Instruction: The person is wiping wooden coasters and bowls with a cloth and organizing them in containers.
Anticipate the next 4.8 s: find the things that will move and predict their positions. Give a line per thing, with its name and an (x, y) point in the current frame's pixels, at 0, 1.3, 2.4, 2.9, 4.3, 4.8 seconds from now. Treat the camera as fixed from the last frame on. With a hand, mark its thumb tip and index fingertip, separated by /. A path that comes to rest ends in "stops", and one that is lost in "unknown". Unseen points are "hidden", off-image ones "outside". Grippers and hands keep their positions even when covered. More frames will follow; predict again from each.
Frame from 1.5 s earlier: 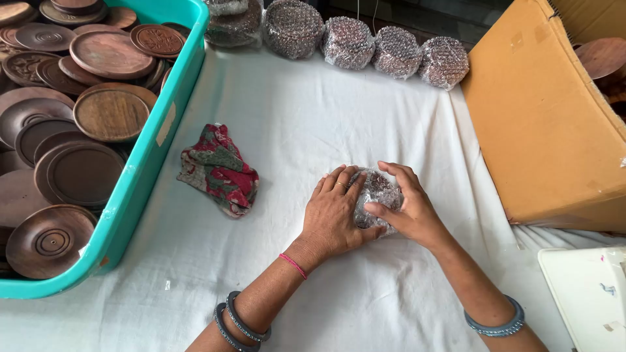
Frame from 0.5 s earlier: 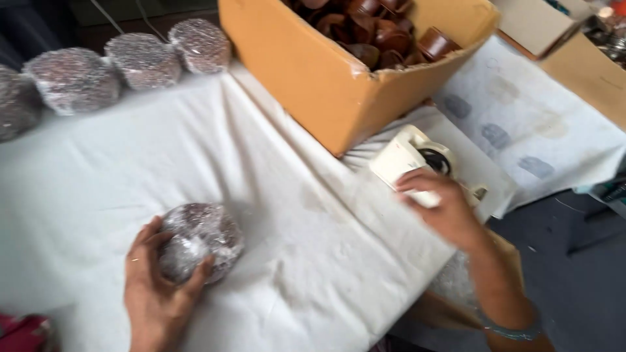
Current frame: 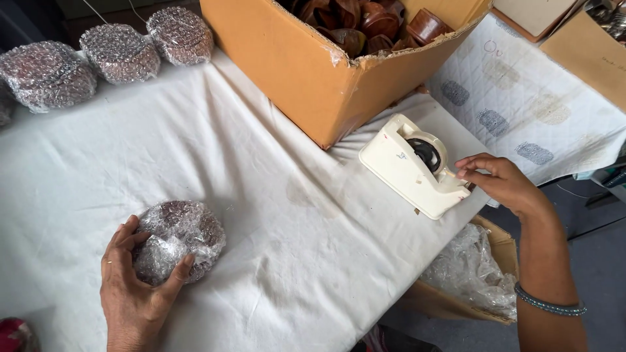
bubble-wrapped wooden coaster set: (179, 242) (162, 236) (171, 230) (170, 232) (169, 239) (168, 237)
left hand: (194, 258)/(147, 238) (180, 253)/(111, 215) (187, 250)/(161, 220) (187, 251)/(143, 210) (186, 256)/(115, 229) (186, 256)/(115, 226)
right hand: (462, 176)/(457, 173) (415, 199)/(416, 197) (170, 213)/(175, 201) (180, 211)/(169, 165) (465, 176)/(461, 171) (491, 197)/(487, 199)

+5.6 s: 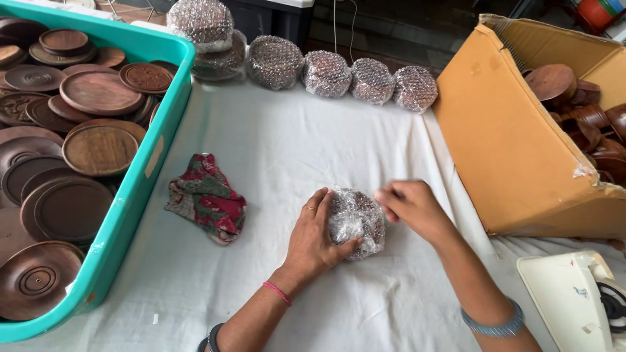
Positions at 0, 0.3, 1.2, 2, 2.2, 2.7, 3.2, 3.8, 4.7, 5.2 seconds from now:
bubble-wrapped wooden coaster set: (353, 223) (354, 220) (356, 225) (357, 222) (356, 223) (355, 223) (357, 216) (356, 220) (365, 219) (362, 221)
left hand: (360, 244)/(329, 192) (360, 244)/(330, 191) (363, 244)/(335, 187) (362, 244)/(337, 194) (359, 233)/(331, 185) (328, 200)/(318, 202) (350, 243)/(329, 190) (353, 238)/(331, 195) (346, 229)/(330, 198) (343, 227)/(328, 195)
right hand: (376, 194)/(380, 207) (349, 181)/(355, 191) (344, 187)/(355, 192) (370, 200)/(383, 194) (399, 197)/(394, 200) (382, 221)/(378, 213) (381, 233)/(381, 203) (380, 236)/(382, 210) (396, 218)/(385, 208) (391, 221)/(382, 209)

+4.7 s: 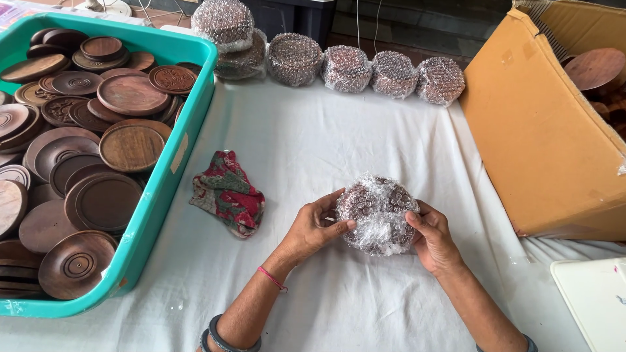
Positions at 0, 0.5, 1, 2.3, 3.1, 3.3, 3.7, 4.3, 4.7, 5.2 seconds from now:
bubble-wrapped wooden coaster set: (378, 215) (374, 217) (374, 215) (364, 214) (367, 224) (367, 229) (366, 233) (367, 235) (364, 236) (364, 239)
left hand: (356, 225)/(342, 194) (354, 223)/(339, 190) (369, 244)/(340, 189) (346, 215)/(342, 194) (362, 229)/(339, 194) (364, 231)/(341, 198) (363, 233)/(346, 206) (366, 229)/(346, 208) (364, 229)/(343, 207) (356, 219)/(348, 209)
right hand: (409, 215)/(399, 204) (404, 217)/(396, 205) (406, 213)/(397, 204) (393, 242)/(395, 220) (390, 229)/(386, 211) (383, 231)/(382, 215) (382, 234)/(381, 220) (380, 235)/(381, 224) (385, 231)/(381, 227) (381, 228)/(374, 226)

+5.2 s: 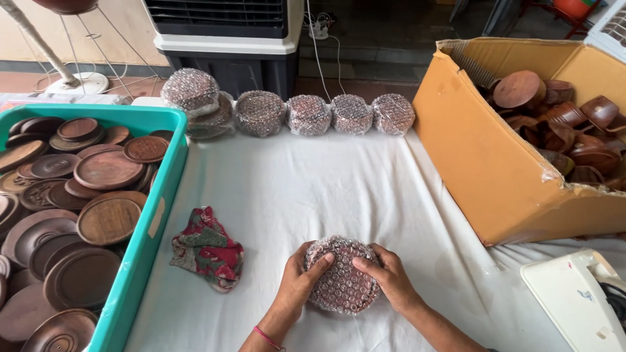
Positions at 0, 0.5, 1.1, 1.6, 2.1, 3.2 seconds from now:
bubble-wrapped wooden coaster set: (342, 275) (326, 234) (282, 111) (263, 86) (255, 94) (257, 98)
left hand: (331, 256)/(325, 246) (278, 231)/(277, 225) (301, 247)/(295, 235) (308, 255)/(305, 245) (306, 255)/(305, 247) (307, 250)/(307, 245)
right hand: (358, 261)/(354, 257) (338, 214)/(332, 220) (294, 101)/(296, 108) (277, 76)/(291, 87) (270, 104)/(273, 81) (294, 183)/(294, 164)

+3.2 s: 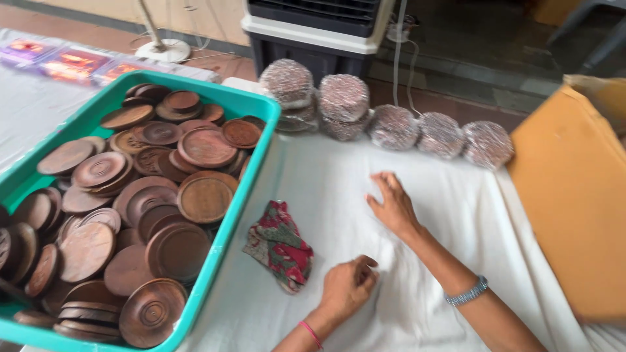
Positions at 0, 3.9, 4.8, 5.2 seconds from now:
red and green patterned cloth: (279, 246) (279, 246) (279, 246) (290, 240)
carved wooden bowl-shaped holder: hidden outside (440, 258) (419, 260)
left hand: (374, 276)/(374, 270) (332, 292)/(327, 295) (374, 284)/(373, 282) (309, 233)/(300, 230)
right hand: (368, 198)/(372, 180) outside (425, 294)/(431, 279) (408, 296)/(412, 281)

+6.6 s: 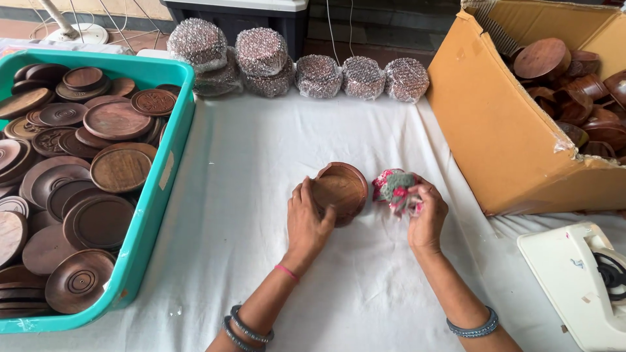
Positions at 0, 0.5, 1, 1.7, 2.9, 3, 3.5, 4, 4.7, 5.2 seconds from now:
red and green patterned cloth: (397, 191) (390, 188) (332, 199) (329, 209) (331, 191) (331, 187) (330, 192) (330, 195) (334, 202) (333, 229)
carved wooden bowl-shaped holder: (337, 194) (335, 209) (328, 209) (330, 213) (329, 187) (330, 188) (329, 191) (331, 191) (334, 188) (335, 196)
left hand: (335, 205)/(301, 179) (291, 186)/(297, 180) (311, 203)/(309, 185) (313, 201)/(315, 184) (327, 203)/(313, 189) (326, 204)/(312, 193) (328, 206)/(312, 200) (331, 213)/(311, 206) (337, 215)/(312, 205) (335, 214)/(313, 193)
right hand: (418, 189)/(413, 187) (392, 201)/(392, 170) (336, 213)/(323, 195) (342, 218)/(323, 208) (329, 214)/(321, 200) (330, 217)/(324, 204) (333, 209)/(330, 181) (326, 209)/(321, 184) (350, 205)/(342, 198) (333, 230)/(324, 219)

